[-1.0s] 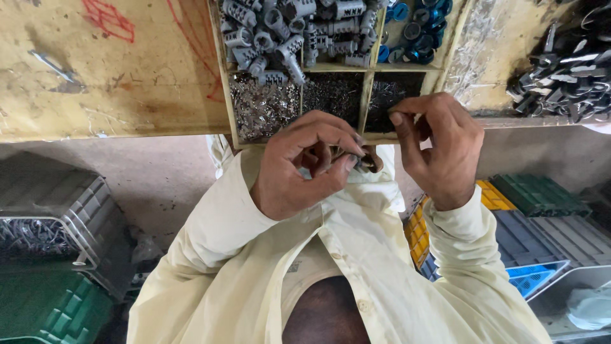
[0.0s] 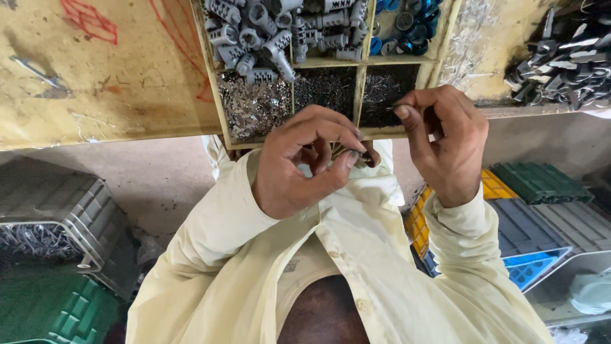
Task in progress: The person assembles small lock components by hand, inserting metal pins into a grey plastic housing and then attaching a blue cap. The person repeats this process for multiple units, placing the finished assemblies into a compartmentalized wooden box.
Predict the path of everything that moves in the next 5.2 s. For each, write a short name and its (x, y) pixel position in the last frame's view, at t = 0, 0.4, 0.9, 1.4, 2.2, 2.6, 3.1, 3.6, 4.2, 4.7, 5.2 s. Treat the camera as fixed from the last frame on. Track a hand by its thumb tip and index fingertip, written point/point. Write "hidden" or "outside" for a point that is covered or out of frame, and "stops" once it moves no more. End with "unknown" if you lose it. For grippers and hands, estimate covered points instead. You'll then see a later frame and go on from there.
grey plastic lock housing: (363, 156) (369, 155) (359, 137) (323, 167) (337, 151) (325, 155) (327, 156) (349, 163) (317, 144) (338, 148) (331, 166)
small metal pin: (390, 109) (400, 126) (363, 137) hidden hidden hidden hidden hidden hidden hidden hidden
blue lock cap: hidden hidden hidden hidden hidden hidden hidden hidden hidden (346, 135) (339, 169)
left hand: (345, 163)/(353, 149) (353, 162)/(361, 151) (345, 138)/(361, 138) (316, 174)/(315, 164) (309, 163)/(304, 151) (315, 168)/(301, 152) (321, 163)/(307, 150) (333, 177)/(333, 151) (310, 168)/(312, 152) (331, 163)/(339, 128) (329, 178)/(341, 162)
right hand: (401, 106)/(409, 105) (404, 125)/(412, 117) (365, 134)/(383, 135) (330, 163)/(324, 161) (340, 150)/(348, 127) (336, 147)/(336, 136) (337, 148)/(335, 136) (339, 155)/(357, 143) (386, 17)/(404, 4) (358, 141)/(365, 127) (351, 169)/(354, 160)

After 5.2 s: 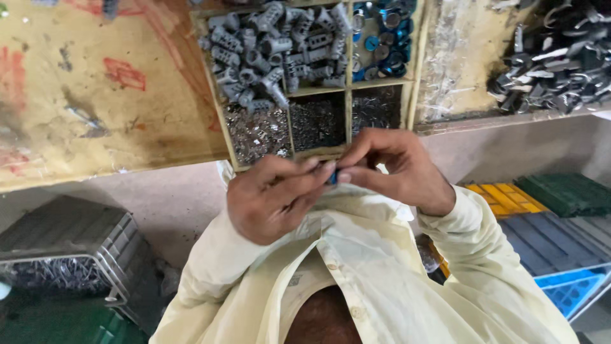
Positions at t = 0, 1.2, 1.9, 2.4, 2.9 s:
grey plastic lock housing: (325, 175) (325, 175) (297, 205) hidden hidden
black-headed keys on a ring: hidden (370, 160) (317, 208) hidden hidden
left hand: (323, 185)/(329, 169) (327, 188)/(336, 168) (298, 223)/(288, 195) (260, 158)/(250, 150) (261, 152)/(253, 146)
right hand: (345, 177)/(346, 169) (380, 169)/(398, 151) (331, 216)/(327, 196) (302, 144)/(299, 132) (311, 154)/(313, 143)

